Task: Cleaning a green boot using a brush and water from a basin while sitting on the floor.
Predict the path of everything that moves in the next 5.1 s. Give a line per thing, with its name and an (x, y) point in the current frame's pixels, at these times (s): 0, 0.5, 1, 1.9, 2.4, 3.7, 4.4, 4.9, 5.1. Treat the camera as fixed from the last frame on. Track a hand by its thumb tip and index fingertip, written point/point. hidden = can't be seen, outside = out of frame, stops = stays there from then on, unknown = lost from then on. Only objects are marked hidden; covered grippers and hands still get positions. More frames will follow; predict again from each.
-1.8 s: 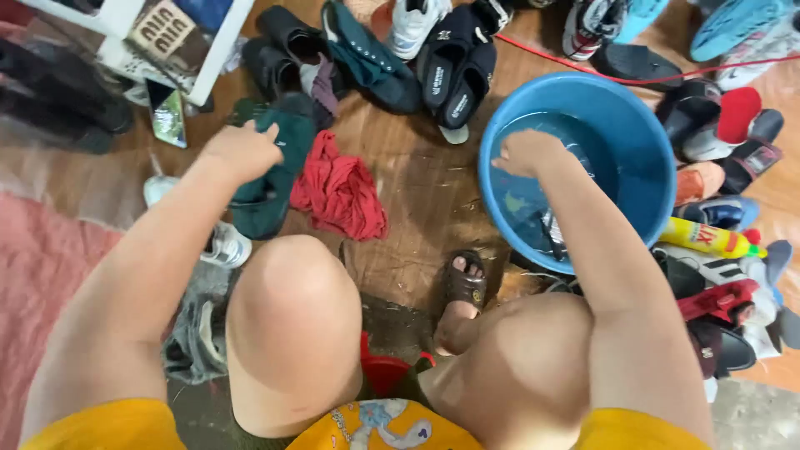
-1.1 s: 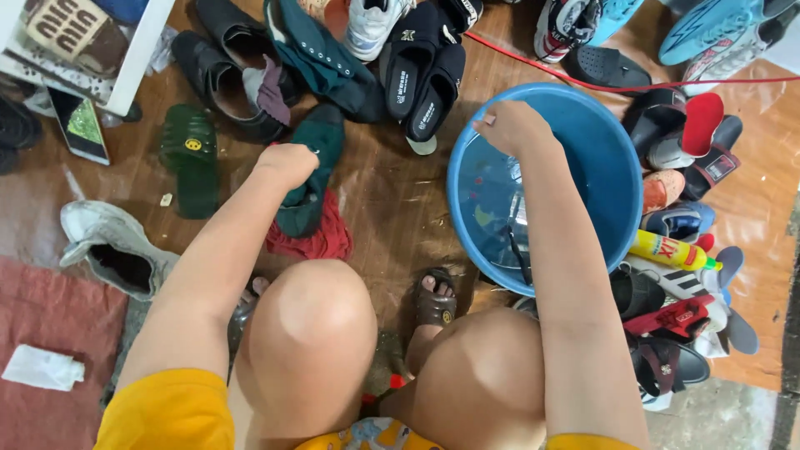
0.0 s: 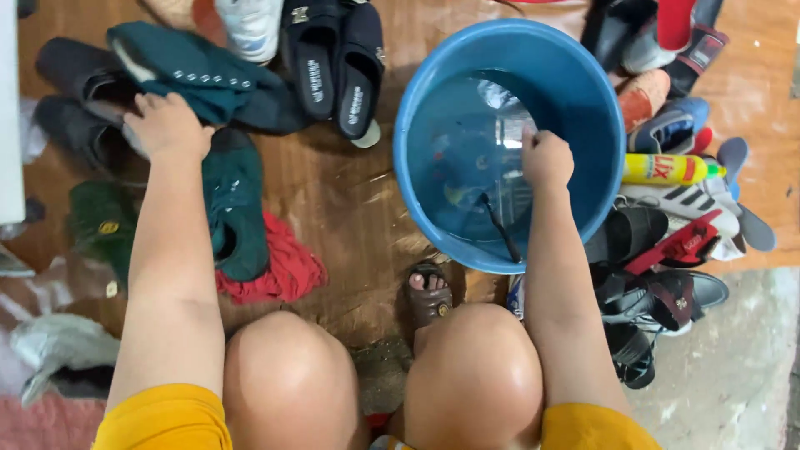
green high-top boot with black toe: (210, 79) (223, 71) (269, 123) (415, 386) (345, 410) outside outside hidden hidden
black scrubbing toothbrush: (500, 226) (501, 208) (495, 216) (570, 214) (394, 270) hidden hidden outside hidden
left hand: (208, 128)/(163, 100) (198, 91)/(195, 86) (209, 86)/(206, 79) (307, 217)/(304, 260) (353, 310)/(344, 334) (292, 318)/(314, 295) outside/(111, 304) outside/(107, 371) outside/(70, 362)
right hand: (529, 129)/(531, 146) (512, 234)/(516, 236) (505, 225)/(517, 232) (531, 195)/(538, 193) (331, 216)/(374, 213) (247, 354)/(287, 360) (332, 329)/(344, 328) (346, 331)/(371, 310) (335, 357)/(355, 353)

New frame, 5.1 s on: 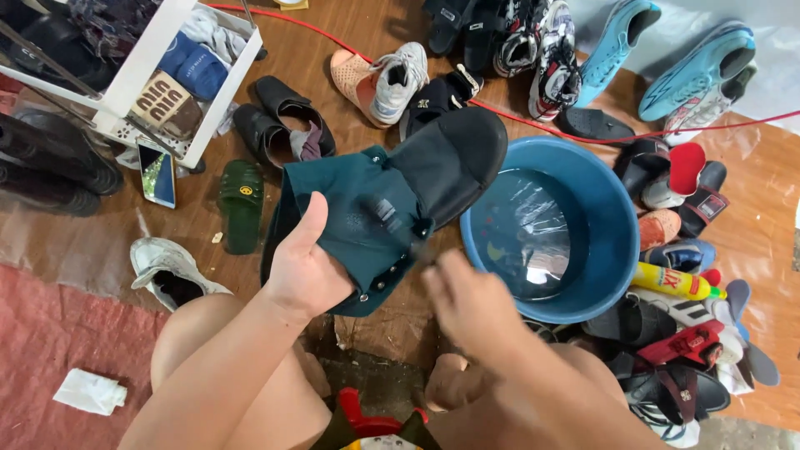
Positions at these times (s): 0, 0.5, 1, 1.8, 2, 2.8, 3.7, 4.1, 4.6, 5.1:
green high-top boot with black toe: (379, 206) (378, 206) (381, 210) (364, 198) (361, 199) (360, 198) (369, 193) (358, 197) (356, 211) (364, 218)
black scrubbing toothbrush: (405, 235) (413, 225) (417, 233) (378, 268) (387, 255) (396, 253) (411, 253) (525, 201) (528, 278) (519, 293)
left hand: (317, 196)/(376, 181) (313, 192)/(372, 175) (310, 193)/(370, 177) (304, 185)/(355, 173) (299, 181)/(355, 165) (291, 181)/(349, 162) (300, 176)/(346, 165) (295, 179)/(333, 168) (304, 187)/(347, 183) (315, 194)/(359, 188)
right hand: (433, 280)/(447, 280) (438, 277)/(448, 278) (434, 282)/(445, 288) (412, 302)/(423, 299) (422, 291)/(435, 290) (424, 295)/(436, 295) (435, 298)/(446, 305) (536, 239)/(531, 250) (544, 295)/(548, 299) (539, 304)/(543, 309)

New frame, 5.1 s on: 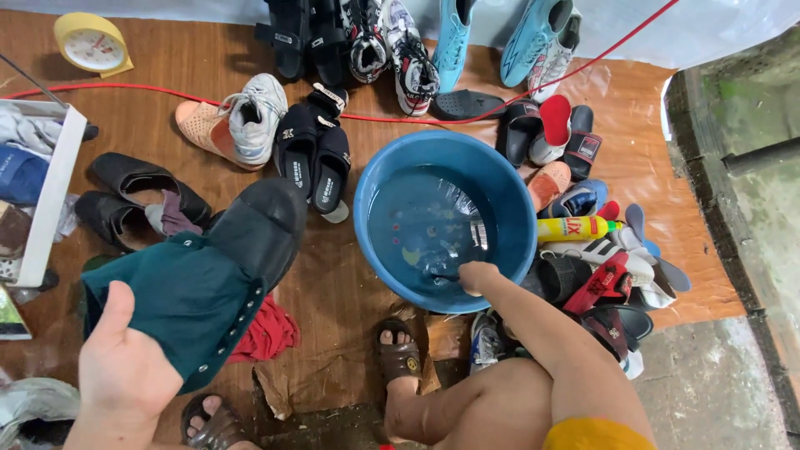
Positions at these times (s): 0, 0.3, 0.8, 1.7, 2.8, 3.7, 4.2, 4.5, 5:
green high-top boot with black toe: (200, 285) (200, 286) (236, 292) (261, 293) (278, 312) (245, 302) (251, 301) (269, 307) (293, 312)
black scrubbing toothbrush: (446, 278) (451, 247) (463, 187) (283, 277) (295, 313) (297, 285) (322, 266) (330, 249) (285, 243)
left hand: (118, 282)/(180, 255) (117, 288)/(175, 263) (217, 289)/(238, 277) (259, 350)/(283, 297) (263, 391)/(282, 340) (231, 378)/(255, 311) (244, 369)/(250, 308) (281, 362)/(300, 313) (331, 350)/(347, 295)
right hand: (466, 282)/(472, 285) (470, 256)/(476, 254) (476, 206)/(484, 211) (318, 314)/(330, 325) (339, 338)/(357, 338) (337, 324)/(341, 342) (355, 302)/(358, 331) (311, 319)/(349, 320) (307, 293)/(326, 300)

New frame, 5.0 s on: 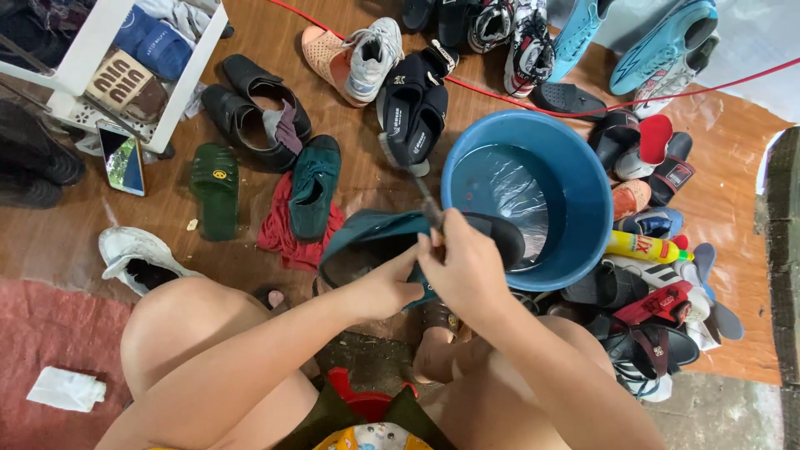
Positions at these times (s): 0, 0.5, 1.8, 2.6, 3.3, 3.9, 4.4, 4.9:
green high-top boot with black toe: (400, 247) (377, 255) (360, 214) (371, 211) (348, 204) (348, 211) (359, 215) (335, 190)
black scrubbing toothbrush: (419, 185) (420, 218) (420, 211) (380, 227) (401, 204) (415, 201) (383, 233) (384, 241)
left hand: (418, 292)/(442, 248) (421, 227)/(424, 240) (359, 231)/(355, 248) (362, 233)/(365, 238) (333, 224)/(332, 215) (341, 227)/(317, 231) (360, 230)/(335, 245) (323, 207)/(324, 203)
right hand: (424, 234)/(440, 244) (425, 260)/(446, 267) (443, 250)/(452, 268) (413, 254)/(429, 268) (432, 241)/(449, 258) (435, 241)/(450, 263) (413, 265)/(438, 277) (416, 264)/(438, 274)

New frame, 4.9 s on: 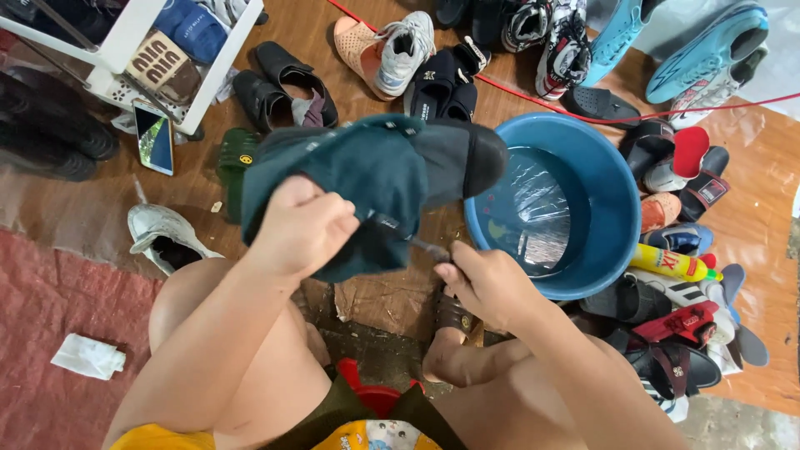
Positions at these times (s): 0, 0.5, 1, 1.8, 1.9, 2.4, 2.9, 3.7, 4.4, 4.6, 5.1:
green high-top boot with black toe: (369, 185) (355, 186) (382, 210) (418, 222) (415, 221) (418, 236) (426, 249) (423, 226) (418, 243) (407, 237) (372, 218)
black scrubbing toothbrush: (410, 239) (447, 239) (502, 133) (523, 111) (515, 111) (531, 112) (546, 119) (435, 216) (452, 206) (487, 166) (524, 223)
left hand: (355, 201)/(357, 197) (346, 214)/(323, 236) (379, 221)/(377, 233) (392, 199)/(342, 208) (396, 176)/(353, 134) (386, 189)/(400, 180) (374, 198)/(396, 206) (342, 187)/(355, 232) (344, 194)/(340, 248) (341, 183)/(333, 236) (339, 177)/(346, 211)
right hand: (441, 265)/(461, 276) (465, 264)/(474, 262) (463, 188)/(466, 165) (471, 167)/(505, 194) (470, 171)/(499, 196) (478, 175)/(509, 200) (492, 178)/(523, 202) (477, 238)/(480, 242) (493, 234)/(497, 235) (521, 206)/(522, 216) (547, 244)/(544, 237)

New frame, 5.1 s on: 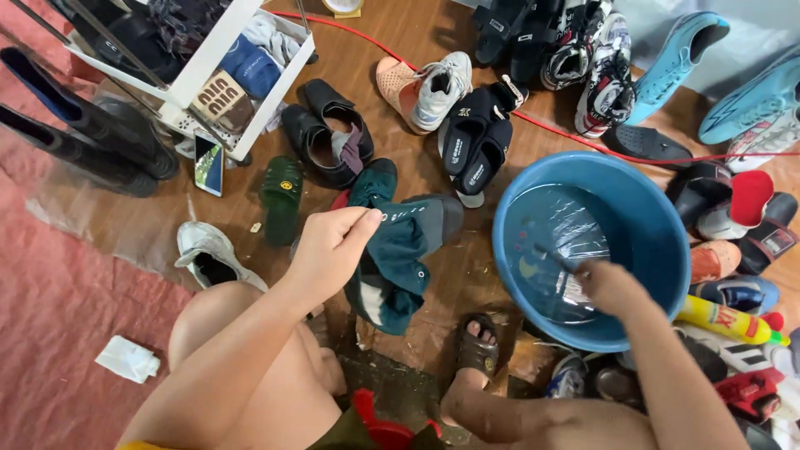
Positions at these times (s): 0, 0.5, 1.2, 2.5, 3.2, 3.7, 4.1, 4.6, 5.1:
green high-top boot with black toe: (400, 254) (407, 250) (415, 237) (431, 237) (437, 221) (441, 226) (440, 229) (429, 226) (434, 227)
black scrubbing toothbrush: (559, 260) (543, 287) hidden (430, 239) (476, 213) (474, 218) (479, 229) (499, 226) (572, 219)
left hand: (370, 213)/(375, 245) (374, 204)/(381, 234) (371, 186)/(361, 238) (385, 198)/(399, 235) (339, 187)/(367, 191) (323, 181)/(353, 192) (314, 178)/(342, 189) (290, 168)/(313, 182) (309, 167)/(338, 173)
right hand: (583, 284)/(580, 276) (565, 299)/(563, 294) (599, 298)/(598, 299) (457, 306)/(457, 263) (492, 285)/(493, 246) (495, 292)/(493, 249) (508, 294)/(501, 251) (527, 293)/(523, 253) (498, 273)/(529, 306)

